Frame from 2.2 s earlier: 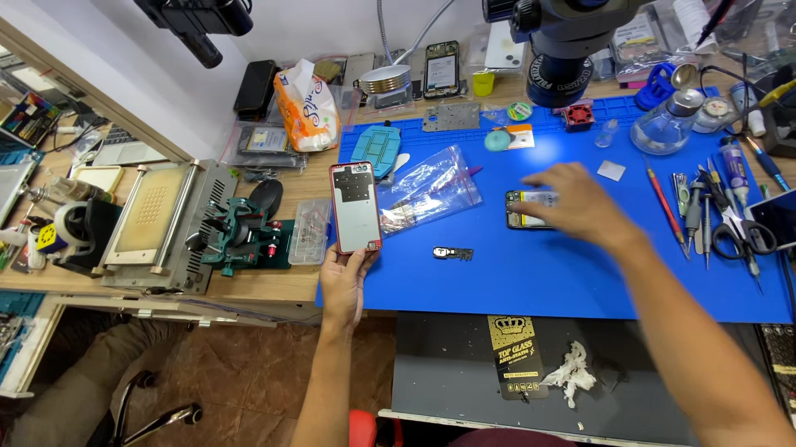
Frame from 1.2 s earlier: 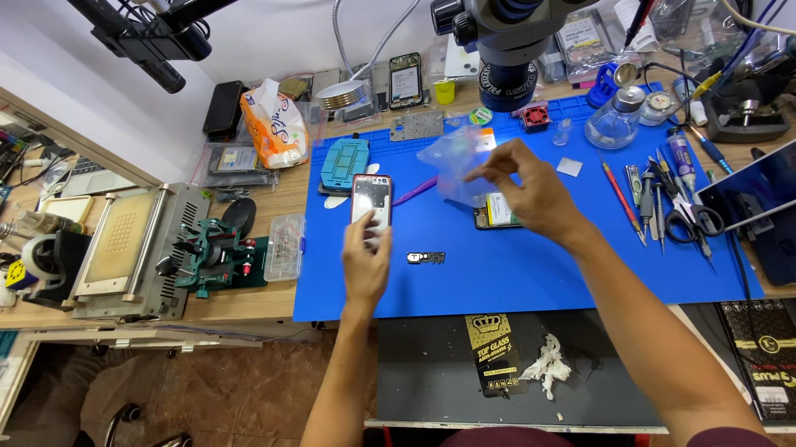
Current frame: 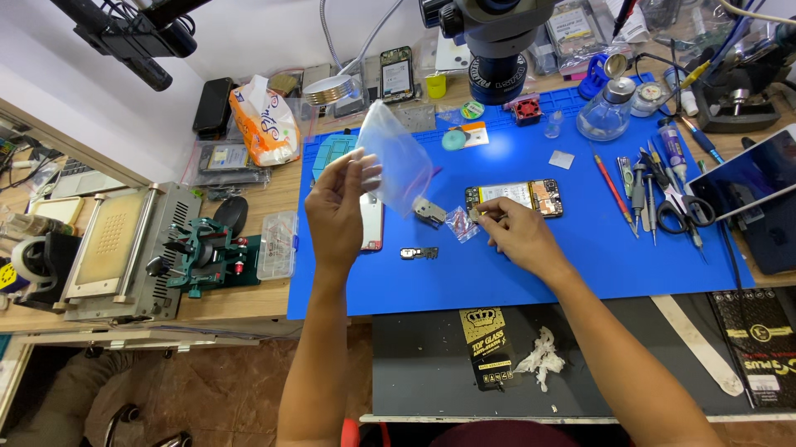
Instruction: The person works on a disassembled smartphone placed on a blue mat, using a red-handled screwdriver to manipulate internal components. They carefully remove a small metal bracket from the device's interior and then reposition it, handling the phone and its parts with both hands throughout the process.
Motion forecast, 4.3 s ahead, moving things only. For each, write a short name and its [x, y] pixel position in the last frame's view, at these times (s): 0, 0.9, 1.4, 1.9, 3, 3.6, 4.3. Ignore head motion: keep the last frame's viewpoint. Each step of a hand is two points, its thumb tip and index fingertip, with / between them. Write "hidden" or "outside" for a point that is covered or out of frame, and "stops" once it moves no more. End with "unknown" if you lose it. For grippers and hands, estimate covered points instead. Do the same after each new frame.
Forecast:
clear zip bag: [400, 164] [428, 151] [429, 144] stops
opened smartphone body with battery: [514, 200] [514, 200] [512, 200] [507, 189] [443, 222] [461, 235] [461, 239]
copper-shielded phone motherboard: [545, 197] [543, 198] [543, 198] [535, 176] [437, 189] [460, 201] [462, 205]
left hand: [356, 165]/[363, 151] [363, 205]/[356, 188] [455, 212]/[445, 187] [506, 189]/[497, 173] [443, 223]/[434, 197] [463, 237]/[455, 207] [467, 237]/[456, 204]
right hand: [483, 220]/[479, 211] [476, 138]/[482, 133] [528, 223]/[538, 176] [535, 200]/[534, 155] [464, 184]/[457, 170] [482, 191]/[486, 189] [479, 191]/[477, 192]

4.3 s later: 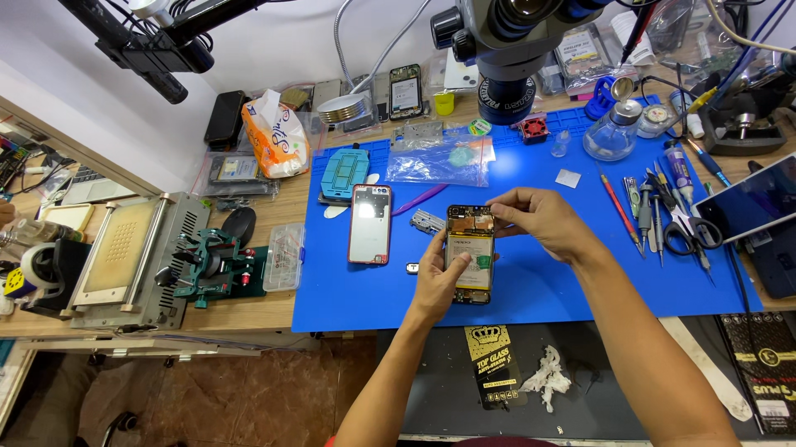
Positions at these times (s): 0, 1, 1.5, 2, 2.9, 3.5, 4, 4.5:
opened smartphone body with battery: [470, 255] [463, 249] [467, 241] [469, 230] [463, 248] [461, 253] [468, 252] [468, 252]
copper-shielded phone motherboard: [471, 221] [461, 217] [469, 215] [472, 205] [451, 217] [454, 220] [464, 218] [463, 220]
left hand: [476, 254]/[465, 220] [461, 252]/[449, 223] [469, 252]/[458, 220] [473, 245]/[464, 214] [451, 226]/[461, 209] [452, 226]/[466, 218] [476, 228]/[480, 216] [482, 229]/[480, 221]
right hand: [489, 208]/[487, 209] [483, 224]/[486, 218] [489, 202]/[489, 206] [482, 197]/[483, 201] [481, 201]/[478, 204] [475, 221]/[480, 227] [480, 218]/[492, 229] [487, 208]/[491, 215]

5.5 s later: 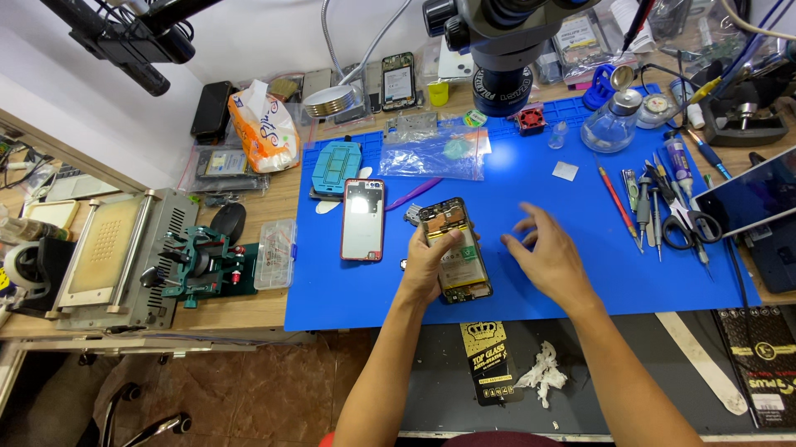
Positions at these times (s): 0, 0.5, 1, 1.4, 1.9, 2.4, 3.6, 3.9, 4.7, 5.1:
opened smartphone body with battery: [456, 251] [466, 259] [469, 261] [466, 260] [471, 252] [472, 248] [465, 255] [462, 255] [471, 269] [472, 272]
copper-shielded phone motherboard: [444, 217] [461, 227] [466, 230] [463, 229] [466, 226] [469, 227] [463, 231] [493, 202] [490, 220] [490, 220]
left hand: [464, 233]/[453, 219] [483, 244]/[471, 223] [492, 250]/[473, 216] [489, 249]/[480, 223] [485, 244]/[477, 219] [485, 243]/[482, 223] [478, 250]/[469, 224] [475, 247]/[466, 225] [477, 242]/[475, 235] [480, 242]/[477, 227]
right hand: [507, 239]/[523, 207] [480, 219]/[481, 213] [482, 217]/[489, 216] [476, 215]/[481, 211] [492, 219]/[491, 215] [486, 215]/[496, 216] [490, 240]/[489, 233] [517, 206]/[519, 201] [504, 201]/[506, 198] [462, 229]/[465, 221]

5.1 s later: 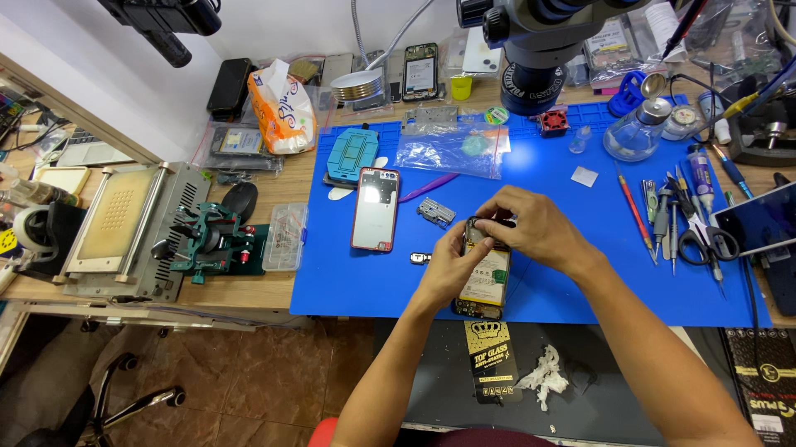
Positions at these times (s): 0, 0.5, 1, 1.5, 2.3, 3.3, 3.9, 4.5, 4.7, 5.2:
opened smartphone body with battery: [485, 271] [488, 276] [486, 274] [488, 274] [491, 277] [492, 282] stops
copper-shielded phone motherboard: [508, 220] [508, 220] [508, 220] [523, 197] [495, 243] [497, 249] stops
left hand: [496, 242]/[494, 226] [510, 256]/[503, 237] [498, 256]/[488, 241] [482, 246]/[491, 242] [491, 259]/[494, 235] [482, 250]/[495, 241] [476, 249]/[490, 236] [466, 250]/[486, 235] [467, 252]/[487, 236] [473, 255]/[491, 238]
right hand: [479, 228]/[482, 219] [482, 229]/[483, 224] [537, 217]/[539, 208] [546, 204]/[544, 198] [519, 234]/[516, 233] [518, 238]/[517, 240] [510, 242]/[505, 239] [513, 235]/[507, 238] stops

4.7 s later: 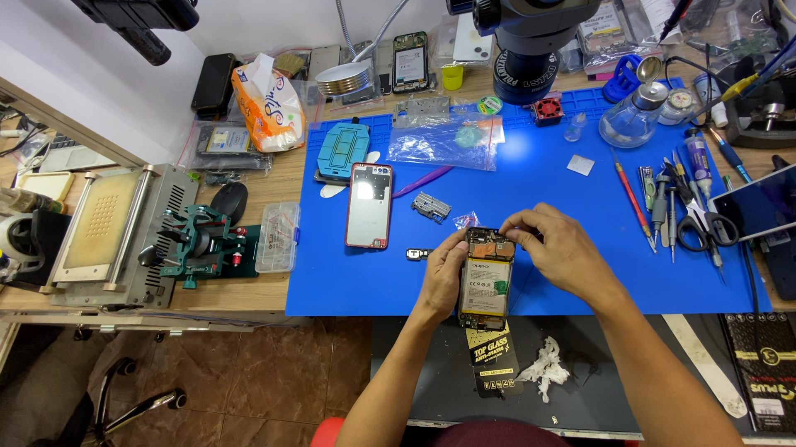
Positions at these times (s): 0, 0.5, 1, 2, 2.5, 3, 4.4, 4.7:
left hand: [464, 246]/[483, 229] [469, 250]/[488, 232] [477, 246]/[488, 240] [482, 247]/[484, 236] [477, 247]/[478, 232] [483, 245]/[485, 238] [470, 253]/[476, 228] [467, 252]/[474, 229]
right hand: [509, 229]/[505, 232] [512, 229]/[507, 232] [509, 228]/[504, 232] [506, 235]/[501, 242] [524, 219]/[515, 223] [521, 237]/[515, 241] [506, 233]/[501, 235] [496, 243]/[494, 241]

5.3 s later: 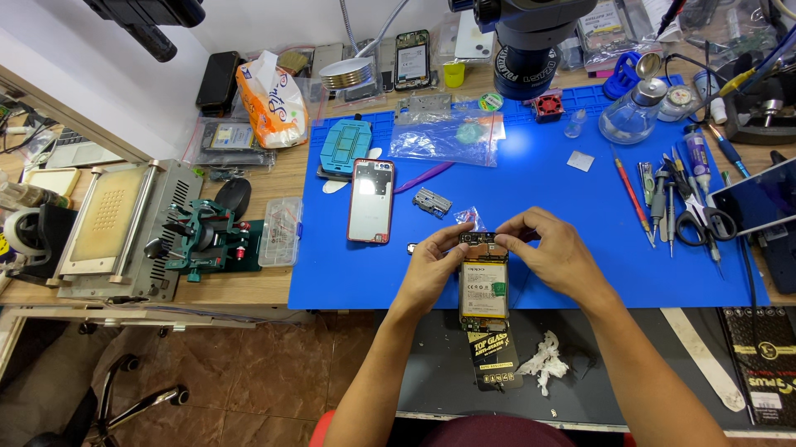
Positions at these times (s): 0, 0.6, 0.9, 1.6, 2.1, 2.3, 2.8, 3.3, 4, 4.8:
opened smartphone body with battery: [484, 283] [484, 284] [484, 285] [484, 288] [485, 287] [485, 275] [484, 248] [486, 266] [475, 269] [476, 269]
copper-shielded phone motherboard: [484, 246] [485, 249] [485, 251] [485, 254] [485, 255] [490, 243] [496, 237] [502, 266] stops
metal tweezers: hidden hidden hidden hidden hidden hidden hidden [666, 185] [640, 194] [602, 206]
grey-handled screwdriver: [658, 204] [658, 204] [658, 204] [658, 204] [658, 204] [658, 204] [658, 204] [636, 202] [628, 204] hidden
left hand: [468, 247]/[473, 221] [471, 250]/[474, 221] [472, 254]/[474, 222] [471, 252]/[475, 224] [470, 240]/[478, 228] [476, 225]/[477, 208] [498, 278]/[483, 215] [498, 297]/[497, 240] [504, 288]/[500, 238] [507, 290]/[507, 241]
right hand: [498, 237]/[499, 235] [501, 235]/[499, 238] [500, 234]/[496, 238] [497, 238]/[496, 242] [505, 234]/[500, 231] [509, 227]/[500, 227] [526, 240]/[519, 237] [654, 212]/[650, 206] [648, 206]/[660, 203] [588, 221]/[612, 190]

